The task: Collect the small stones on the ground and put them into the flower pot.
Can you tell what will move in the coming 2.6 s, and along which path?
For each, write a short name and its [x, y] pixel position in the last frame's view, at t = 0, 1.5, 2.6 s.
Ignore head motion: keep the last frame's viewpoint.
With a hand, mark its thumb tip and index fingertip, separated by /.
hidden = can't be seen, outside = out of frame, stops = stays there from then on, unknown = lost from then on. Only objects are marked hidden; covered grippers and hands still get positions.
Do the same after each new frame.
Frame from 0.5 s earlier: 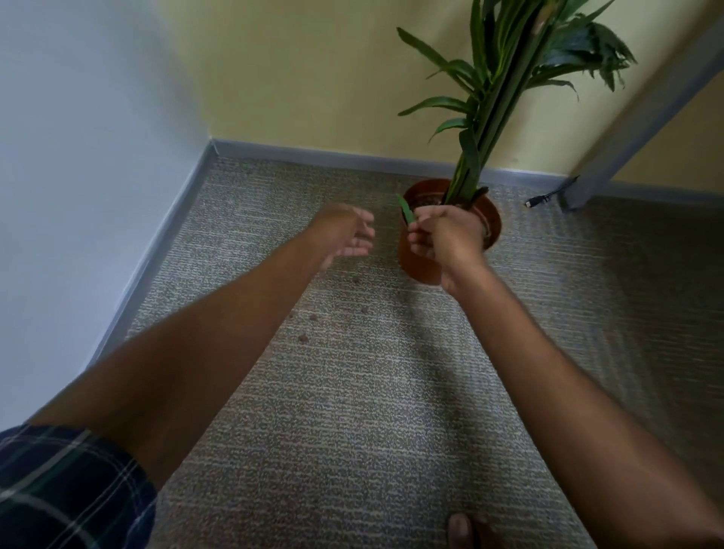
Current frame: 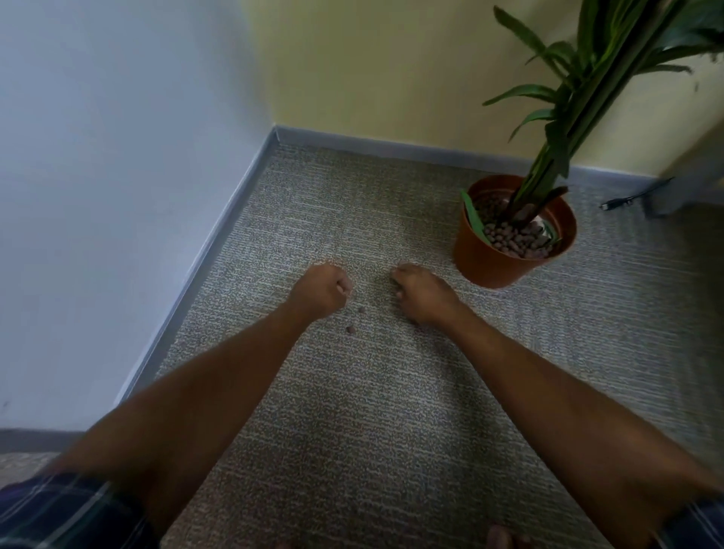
left hand: [337, 297]/[347, 293] [364, 301]/[363, 300] [488, 193]/[494, 210]
right hand: [402, 296]/[396, 280] [377, 303]/[376, 296] [515, 232]/[509, 220]

